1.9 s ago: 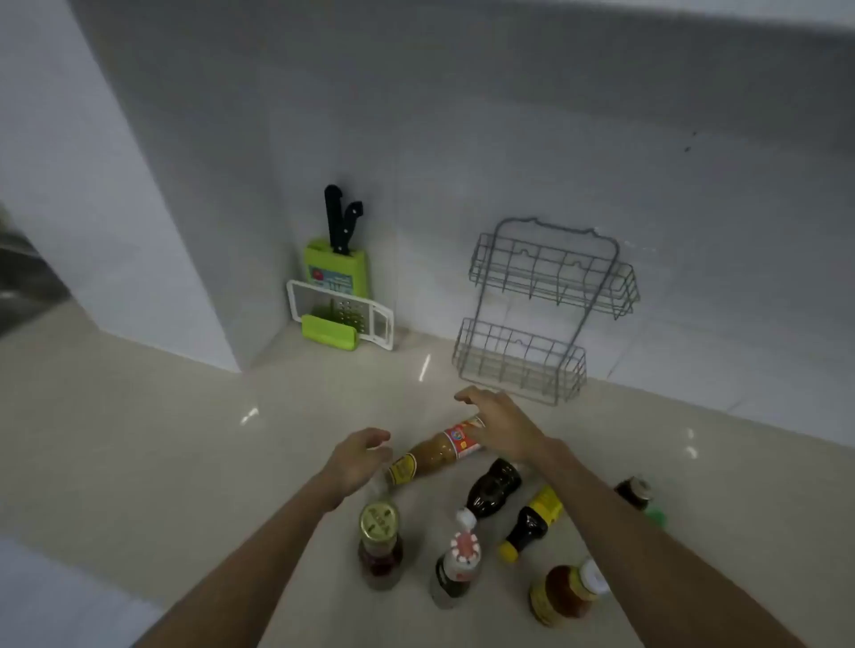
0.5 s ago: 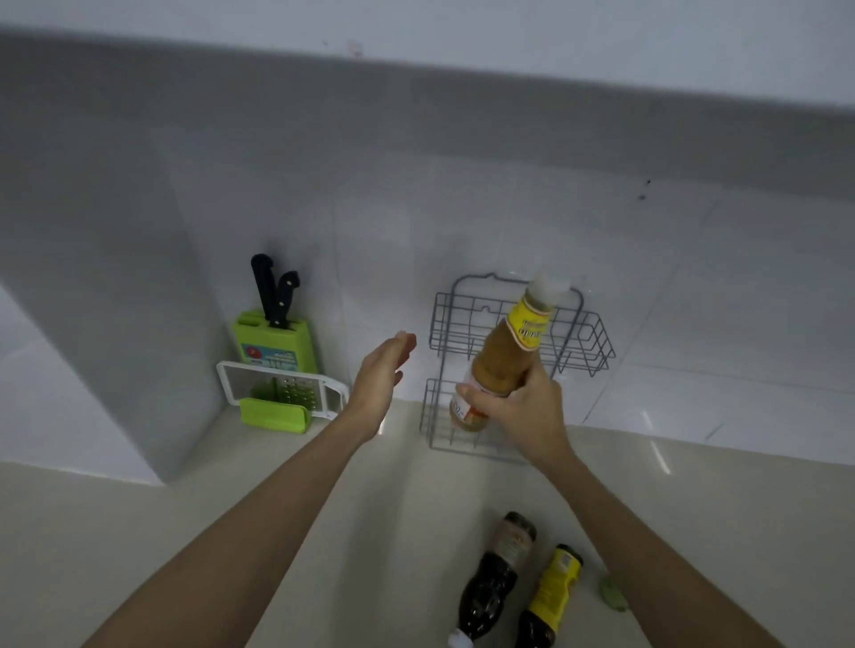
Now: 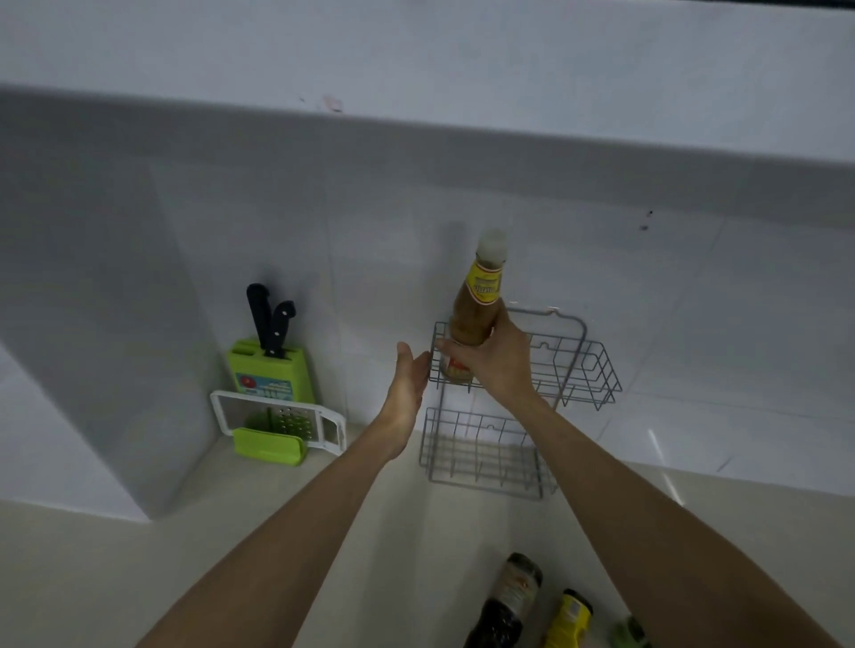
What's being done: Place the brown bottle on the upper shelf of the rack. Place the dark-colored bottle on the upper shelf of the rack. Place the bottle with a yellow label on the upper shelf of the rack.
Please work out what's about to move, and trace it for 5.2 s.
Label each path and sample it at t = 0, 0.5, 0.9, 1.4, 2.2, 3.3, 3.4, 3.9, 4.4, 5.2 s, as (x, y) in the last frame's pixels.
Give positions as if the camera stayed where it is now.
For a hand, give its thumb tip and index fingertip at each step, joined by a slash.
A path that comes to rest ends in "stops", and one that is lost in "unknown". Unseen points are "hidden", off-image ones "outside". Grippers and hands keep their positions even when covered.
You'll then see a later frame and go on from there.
dark bottle with white cap: (505, 609) (505, 609) (505, 609) (505, 609) (487, 576) (505, 325) (500, 330) stops
dark bottle with yellow label and yellow cap: (566, 628) (566, 628) (566, 628) (566, 628) (566, 628) (566, 628) (566, 628) (566, 628) (566, 628) (547, 561)
left hand: (401, 343)/(424, 355) (402, 348)/(428, 355) (404, 353)/(425, 355) (427, 495)/(431, 483) (431, 539)/(440, 530) (436, 324)/(446, 312) (436, 325)/(444, 312) (468, 365)/(437, 342) (541, 595)/(531, 575) (528, 502)/(522, 491)
right hand: (434, 343)/(469, 312) (420, 327)/(460, 308) (435, 316)/(460, 317) (511, 480)/(498, 451) (508, 598)/(500, 557) (482, 343)/(503, 307) (480, 346)/(502, 315) (500, 355)/(528, 318) (590, 623)/(542, 582) (544, 599)/(551, 554)

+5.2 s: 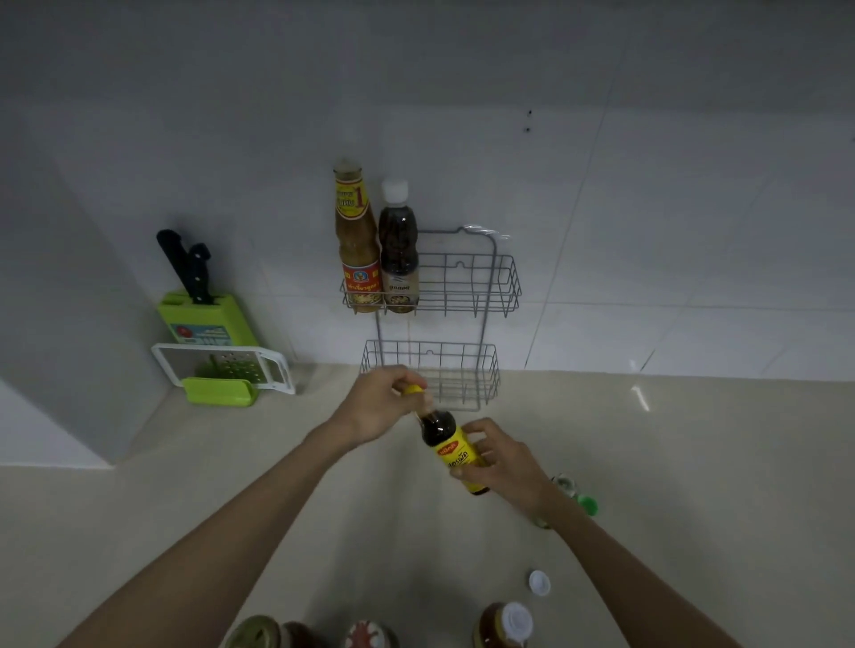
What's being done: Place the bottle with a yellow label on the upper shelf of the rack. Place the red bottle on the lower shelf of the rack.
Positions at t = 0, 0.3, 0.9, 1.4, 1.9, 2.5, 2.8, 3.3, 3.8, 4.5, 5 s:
dark bottle with yellow label and yellow cap: (449, 442) (444, 356) (439, 218) (432, 254) stops
red sauce bottle with gold cap: (278, 636) (278, 636) (278, 636) (278, 636) (278, 636) (278, 636) outside (264, 596) (240, 534) (253, 532) (249, 555)
left hand: (429, 395)/(427, 388) (470, 270)/(461, 269) (373, 246)/(343, 215) (389, 277)/(343, 222) (381, 281)/(336, 222) (236, 525)/(278, 482) outside/(287, 600) (294, 588)/(283, 575) (263, 539)/(279, 531) (283, 530)/(291, 525) (278, 566)/(292, 560)
right hand: (452, 475)/(461, 441) (425, 398)/(446, 362) (406, 257)/(444, 217) (405, 295)/(439, 251) (407, 298)/(450, 238) (338, 455)/(331, 441) outside/(231, 599) (238, 587)/(221, 542) (250, 443)/(189, 433) (212, 460)/(252, 425) (227, 475)/(263, 440)

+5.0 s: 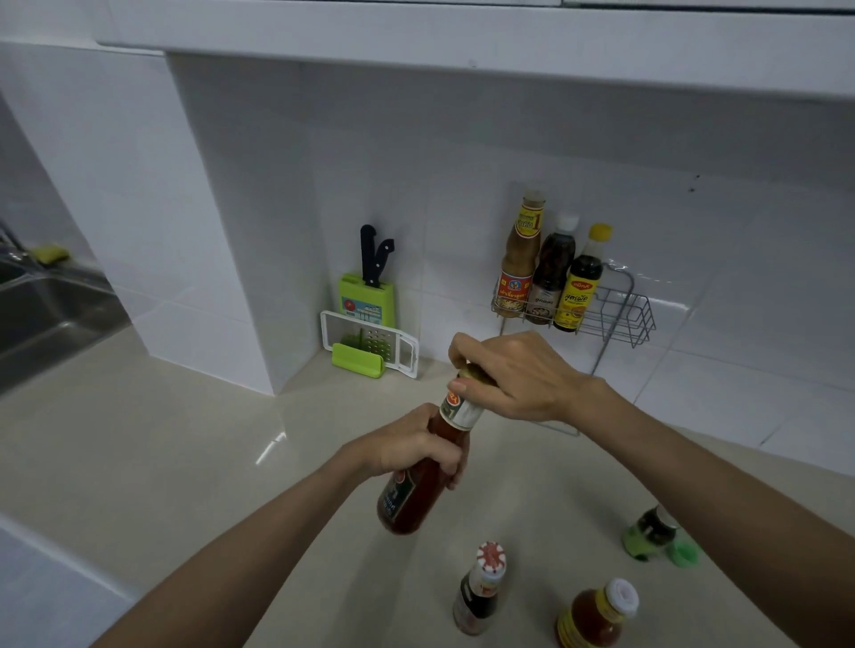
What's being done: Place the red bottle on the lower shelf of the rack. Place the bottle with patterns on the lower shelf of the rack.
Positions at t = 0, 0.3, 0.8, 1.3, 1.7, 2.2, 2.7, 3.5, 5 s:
red sauce bottle with gold cap: (427, 456) (430, 447) (432, 442) (448, 421) (475, 373) (523, 362) (512, 367) (494, 368) (502, 356)
dark bottle with patterned label and red-white cap: (480, 591) (480, 591) (480, 591) (480, 591) (480, 591) hidden hidden hidden (494, 462)
left hand: (451, 468)/(456, 471) (464, 443)/(445, 442) (465, 439)/(451, 437) (482, 424)/(470, 407) (478, 443)/(467, 408) (477, 391)/(475, 351) (479, 390)/(485, 362) (470, 393)/(473, 363) (517, 466)/(530, 455)
right hand: (452, 380)/(469, 368) (464, 360)/(477, 363) (466, 353)/(478, 356) (449, 354)/(464, 359) (465, 308)/(479, 303) (508, 358)/(523, 350) (499, 361)/(511, 351) (497, 361)/(503, 350) (520, 387)/(497, 371)

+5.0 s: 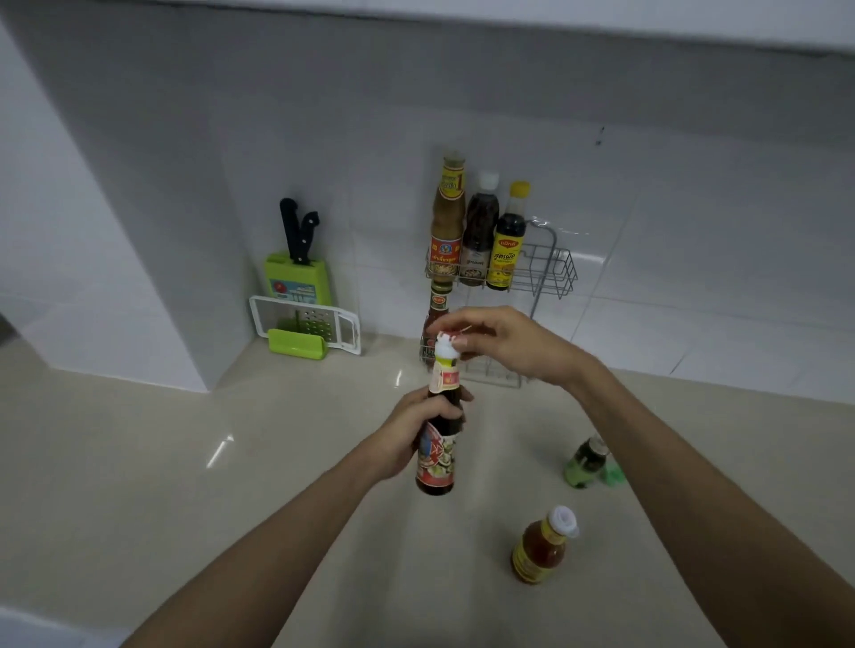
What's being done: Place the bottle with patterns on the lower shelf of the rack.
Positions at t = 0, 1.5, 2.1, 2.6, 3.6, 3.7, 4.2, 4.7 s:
dark bottle with patterned label and red-white cap: (440, 420) (439, 399) (442, 405) (436, 390) (469, 366) (471, 362) (482, 328) (466, 319)
left hand: (459, 419)/(471, 408) (465, 389)/(467, 396) (476, 390)/(467, 396) (466, 379)/(456, 387) (469, 429)/(461, 394) (475, 425)/(463, 392) (439, 379)/(435, 338) (437, 346)/(421, 308)
right hand: (455, 344)/(432, 332) (466, 319)/(445, 307) (459, 295)/(489, 324) (460, 297)/(490, 328) (460, 294)/(472, 302) (458, 286)/(471, 294) (470, 328)/(484, 319) (457, 321)/(468, 315)

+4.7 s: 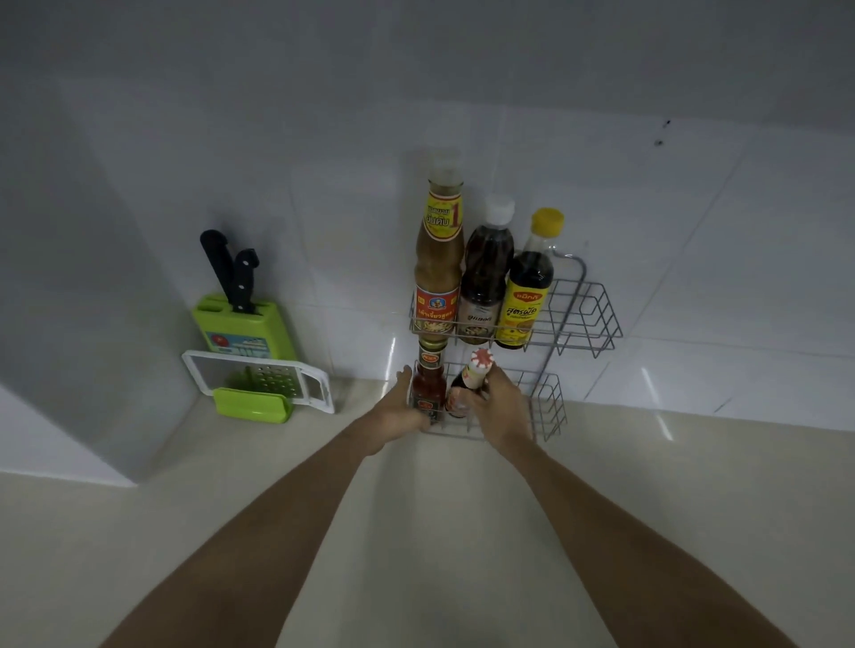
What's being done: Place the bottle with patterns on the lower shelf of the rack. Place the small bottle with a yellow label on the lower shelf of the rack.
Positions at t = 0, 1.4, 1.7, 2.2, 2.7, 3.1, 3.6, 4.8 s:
small orange sauce bottle with yellow label: outside outside outside outside outside (517, 643) outside (515, 529)
small white bottle cap: outside outside outside (636, 623) (639, 622) hidden hidden (552, 471)
left hand: (431, 429)/(407, 368) (485, 588)/(492, 514) outside outside outside outside outside (548, 642)/(521, 576)
right hand: (456, 390)/(469, 379) (588, 557)/(555, 529) outside (634, 608)/(618, 597) (635, 612)/(610, 579) (598, 590)/(595, 561) (583, 581)/(603, 583) (515, 536)/(528, 524)

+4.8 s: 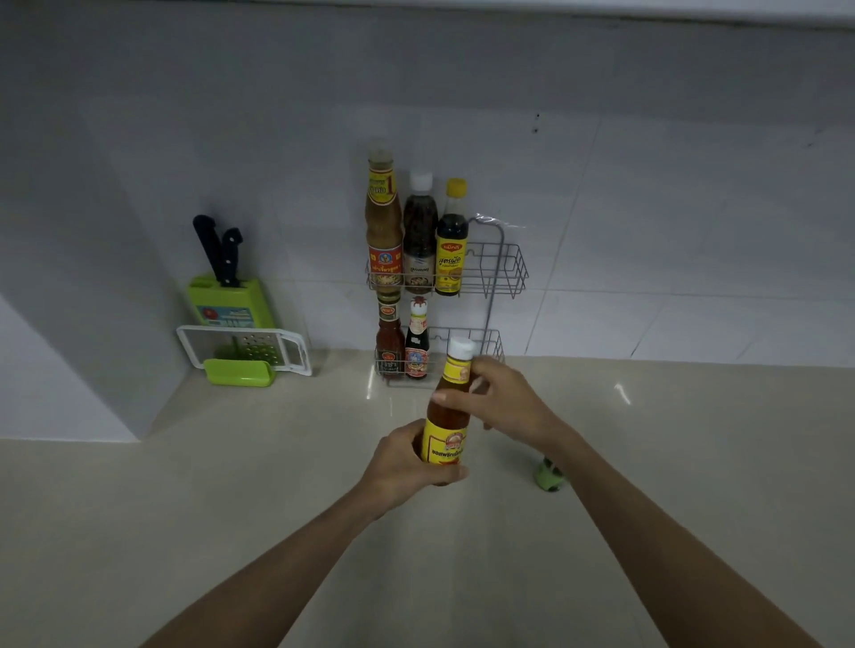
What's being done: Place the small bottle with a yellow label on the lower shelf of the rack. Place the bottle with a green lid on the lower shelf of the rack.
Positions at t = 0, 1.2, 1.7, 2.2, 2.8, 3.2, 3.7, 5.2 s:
small orange sauce bottle with yellow label: (449, 413) (441, 342) stops
small white bottle cap: (461, 347) (446, 310) stops
small dark bottle with green label: (549, 473) (549, 473) (549, 473) (549, 473) (554, 461) (540, 457) (514, 440) (461, 459)
green bottle cap: (582, 469) (582, 469) (582, 469) (582, 469) (578, 467) (568, 466) (556, 422) (490, 415)
left hand: (468, 472)/(453, 441) (431, 368)/(417, 324) (426, 374)/(410, 330) (473, 422)/(470, 382) (565, 477)/(566, 456) (556, 469)/(551, 451) (536, 450)/(535, 432) (485, 466)/(492, 448)
right hand: (437, 391)/(446, 384) (428, 333)/(443, 325) (437, 340)/(450, 328) (575, 401)/(553, 381) (581, 476)/(582, 461) (568, 473)/(566, 445) (562, 431)/(549, 402) (486, 420)/(487, 406)

